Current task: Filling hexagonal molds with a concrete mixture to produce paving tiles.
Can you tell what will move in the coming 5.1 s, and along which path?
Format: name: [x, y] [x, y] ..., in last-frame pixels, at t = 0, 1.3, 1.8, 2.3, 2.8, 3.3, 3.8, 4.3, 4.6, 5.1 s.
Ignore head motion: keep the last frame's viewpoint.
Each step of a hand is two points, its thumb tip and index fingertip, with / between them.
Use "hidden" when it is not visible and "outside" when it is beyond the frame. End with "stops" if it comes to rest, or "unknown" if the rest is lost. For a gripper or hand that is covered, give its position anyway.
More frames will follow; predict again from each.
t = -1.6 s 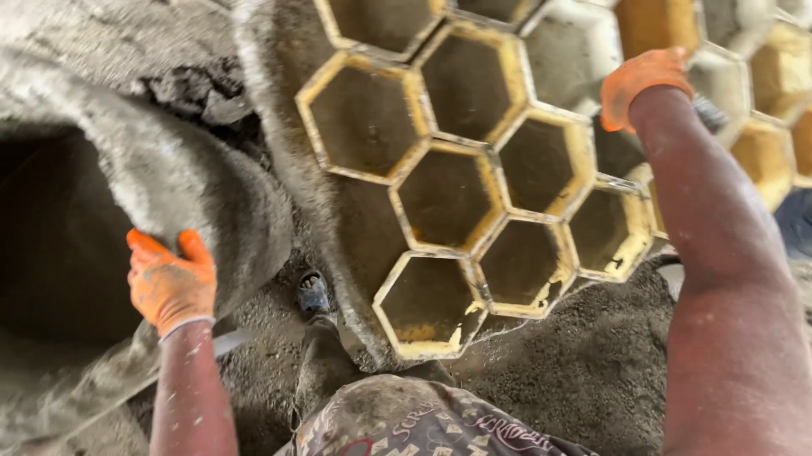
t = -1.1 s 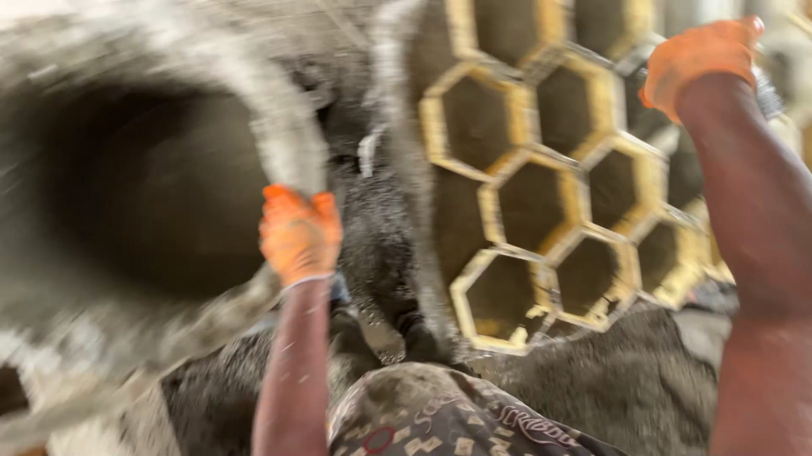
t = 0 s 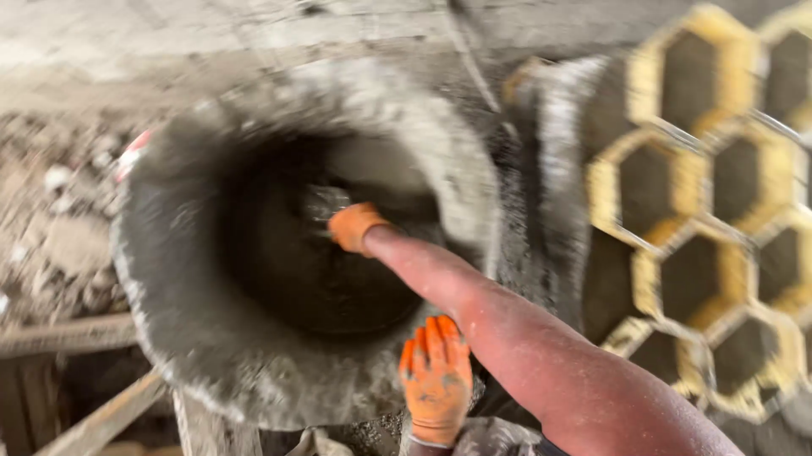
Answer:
cement-coated jug with handle: [326, 206] outside outside outside outside outside outside outside outside outside
right hand: [348, 240]/[351, 242] outside outside outside outside outside outside outside outside outside

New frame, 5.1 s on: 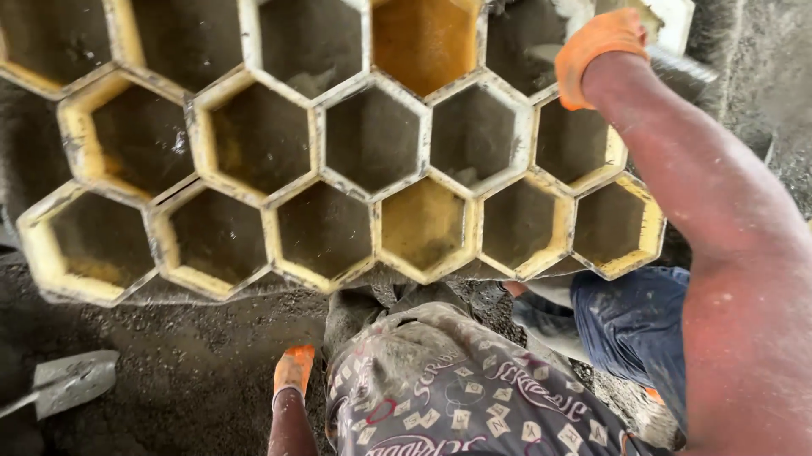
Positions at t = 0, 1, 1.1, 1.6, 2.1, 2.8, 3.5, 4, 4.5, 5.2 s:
cement-coated jug with handle: [662, 53] [253, 266] [207, 275] outside outside [47, 238] outside [214, 347] [313, 431] [357, 388]
left hand: [314, 357]/[318, 360] [310, 376]/[311, 370] [288, 379]/[292, 370] [181, 432]/[191, 421] outside outside outside outside unknown
right hand: [588, 88]/[597, 83] [279, 254]/[280, 248] [235, 265]/[240, 259] outside outside [29, 231]/[52, 230] outside [186, 371]/[202, 382] [296, 438]/[300, 437] [345, 404]/[350, 402]

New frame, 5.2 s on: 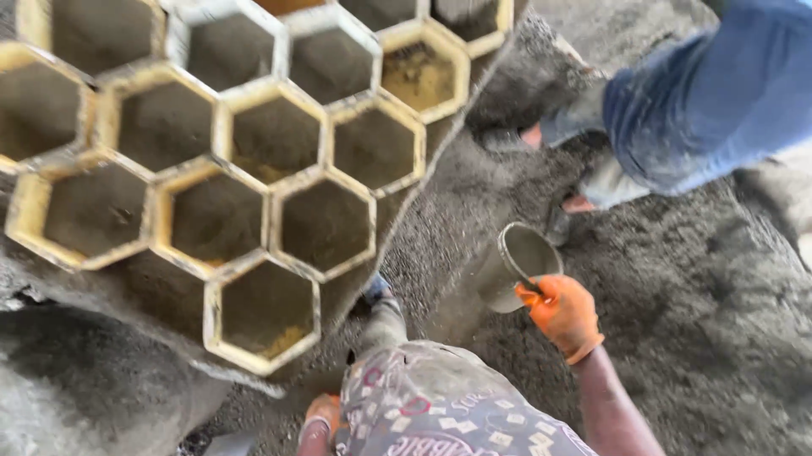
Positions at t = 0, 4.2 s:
cement-coated jug with handle: [519, 269] outside
right hand: [525, 292]/[527, 287] outside

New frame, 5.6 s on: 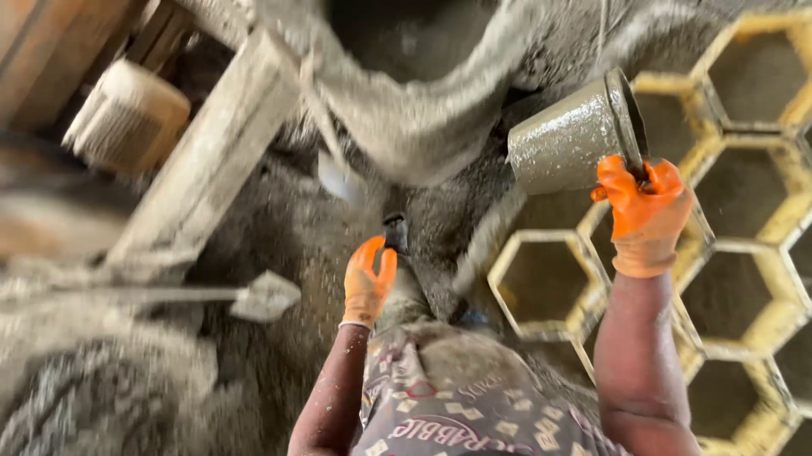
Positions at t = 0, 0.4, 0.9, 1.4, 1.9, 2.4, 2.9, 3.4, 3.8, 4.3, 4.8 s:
cement-coated jug with handle: [575, 137] [448, 20] [376, 121] [400, 30] [504, 52] [723, 378] outside outside outside [641, 205] [586, 91]
left hand: [390, 252]/[381, 241] [396, 117]/[388, 107] [374, 89]/[364, 80] [375, 96]/[371, 88] [401, 107]/[397, 102] [564, 134]/[557, 84] [555, 116]/[541, 62] [544, 122]/[527, 73] [535, 132]/[514, 99] [553, 177]/[537, 150] [466, 260]/[462, 249]
right hand: [614, 167]/[618, 187] [481, 28]/[479, 31] [381, 105]/[383, 110] [387, 55]/[391, 62] [482, 86]/[496, 117] [695, 383]/[699, 388] outside outside outside [625, 201]/[658, 193] [557, 103]/[590, 77]

